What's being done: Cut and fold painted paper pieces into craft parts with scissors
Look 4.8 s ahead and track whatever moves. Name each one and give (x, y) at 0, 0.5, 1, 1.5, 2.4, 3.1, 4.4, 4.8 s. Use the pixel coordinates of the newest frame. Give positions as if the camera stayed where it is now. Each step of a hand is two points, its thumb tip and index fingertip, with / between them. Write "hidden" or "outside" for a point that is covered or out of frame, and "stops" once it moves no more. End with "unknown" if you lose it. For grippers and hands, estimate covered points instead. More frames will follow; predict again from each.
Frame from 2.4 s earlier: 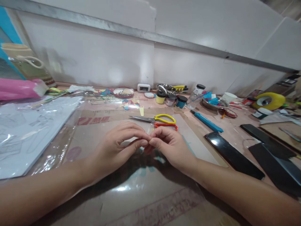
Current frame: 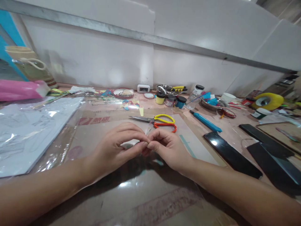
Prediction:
left hand: (146, 144)/(150, 145) (146, 143)/(150, 143) (146, 142)/(150, 143) (146, 142)/(150, 144) (142, 143)/(142, 146) (144, 144)/(149, 140) (142, 143)/(145, 141) (143, 143)/(147, 143)
right hand: (144, 143)/(149, 145) (146, 141)/(149, 144) (144, 141)/(148, 143) (146, 140)/(149, 143) (144, 147)/(146, 147) (150, 135)/(149, 141) (147, 140)/(151, 142) (147, 139)/(150, 141)

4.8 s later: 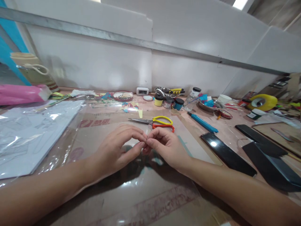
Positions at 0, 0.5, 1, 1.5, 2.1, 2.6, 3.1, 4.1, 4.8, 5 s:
yellow paper strip with red pattern: hidden hidden hidden hidden (145, 131) (144, 134) (143, 132) (142, 121) (135, 126) (138, 123)
strip of clear plastic film: hidden hidden hidden hidden hidden hidden (139, 128) (81, 67) outside hidden
left hand: (142, 143)/(146, 143) (140, 144)/(142, 145) (138, 141)/(140, 144) (141, 144)/(142, 146) (135, 132)/(140, 134) (145, 140)/(144, 129) (138, 128)/(136, 131) (57, 57)/(57, 67) outside (71, 86)/(66, 98)
right hand: (145, 139)/(148, 142) (141, 146)/(146, 145) (145, 148)/(145, 147) (141, 150)/(146, 147) (147, 138)/(148, 139) (147, 140)/(146, 142) (147, 139)/(148, 141) (151, 129)/(155, 131) (148, 136)/(150, 138) (152, 135)/(152, 137)

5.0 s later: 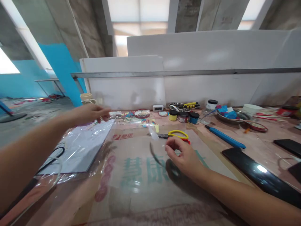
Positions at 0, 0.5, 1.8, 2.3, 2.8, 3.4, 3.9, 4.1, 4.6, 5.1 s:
scissors with red and yellow handles: (168, 136) (169, 136) (179, 137) (185, 129) (177, 136) (175, 148) (179, 146) (178, 145) stops
yellow paper strip with red pattern: (155, 136) (147, 125) (135, 114) (154, 126) (149, 120) (143, 111) (153, 125) (153, 125) (152, 124) (150, 124)
left hand: (113, 112)/(109, 120) (159, 126)/(156, 130) (150, 119)/(148, 124) (156, 130)/(158, 125) unknown
right hand: (166, 146)/(167, 149) (166, 144)/(165, 138) (175, 140)/(164, 135) (171, 138)/(175, 129) (167, 146)/(168, 135) (169, 156)/(165, 147) (173, 149)/(168, 144) stops

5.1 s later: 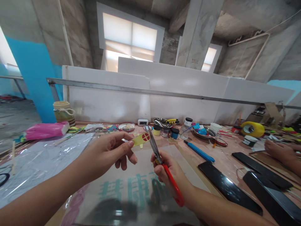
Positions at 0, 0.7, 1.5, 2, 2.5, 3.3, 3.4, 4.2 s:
scissors with red and yellow handles: (160, 161) (159, 161) (158, 163) (156, 164) (155, 166) (157, 167) (156, 167) (153, 177)
yellow paper strip with red pattern: (135, 141) (133, 142) (128, 143) (126, 143) (129, 136) (128, 134) (127, 134) (117, 146)
left hand: (136, 140)/(132, 147) (137, 140)/(133, 148) (133, 142)/(129, 150) (130, 142)/(127, 148) (125, 124)/(120, 118) (131, 133)/(130, 133) (129, 131)/(130, 133) (134, 145)/(134, 155)
right hand: (154, 167)/(152, 164) (152, 169)/(151, 164) (145, 173)/(150, 167) (145, 175)/(150, 169) (148, 172)/(147, 170) (152, 176)/(148, 171) (151, 178)/(147, 173) (149, 194)/(143, 182)

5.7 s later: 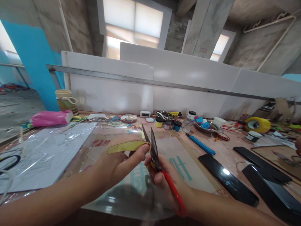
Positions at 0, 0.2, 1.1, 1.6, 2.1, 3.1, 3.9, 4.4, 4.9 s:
scissors with red and yellow handles: (159, 166) (158, 165) (156, 165) (153, 171) (154, 166) stops
yellow paper strip with red pattern: (129, 147) (128, 147) (128, 142) (125, 141) (132, 133) (136, 138) (134, 138) (135, 136) (136, 135)
left hand: (148, 146)/(143, 161) (148, 145)/(142, 160) (144, 144)/(135, 158) (139, 149)/(129, 161) (139, 141)/(133, 150) (142, 144)/(136, 156) (141, 142)/(129, 158) (142, 143)/(136, 156) (139, 137)/(129, 154)
right hand: (156, 177)/(145, 167) (157, 177)/(146, 167) (154, 177)/(147, 169) (148, 186)/(143, 174) (152, 176)/(145, 170) (153, 179)/(143, 172) (148, 181)/(144, 173) (147, 182)/(145, 172) (146, 180)/(143, 171)

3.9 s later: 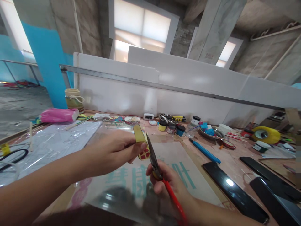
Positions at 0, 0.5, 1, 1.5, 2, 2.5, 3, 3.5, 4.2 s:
yellow paper strip with red pattern: (141, 141) (142, 139) (142, 138) (148, 147) (148, 146) (147, 146) (147, 148) (149, 154) (152, 159)
left hand: (148, 145)/(135, 161) (149, 146)/(142, 159) (145, 140)/(135, 156) (149, 147)/(139, 163) (149, 147)/(139, 163) (149, 147)/(139, 163) (152, 149)/(143, 159) (147, 139)/(135, 155) (150, 146)/(142, 160)
right hand: (153, 186)/(147, 177) (152, 188)/(148, 176) (151, 185)/(147, 175) (158, 181)/(146, 173) (157, 183)/(149, 176) (155, 185)/(149, 177) (157, 184)/(147, 175) (158, 182)/(146, 174) unknown

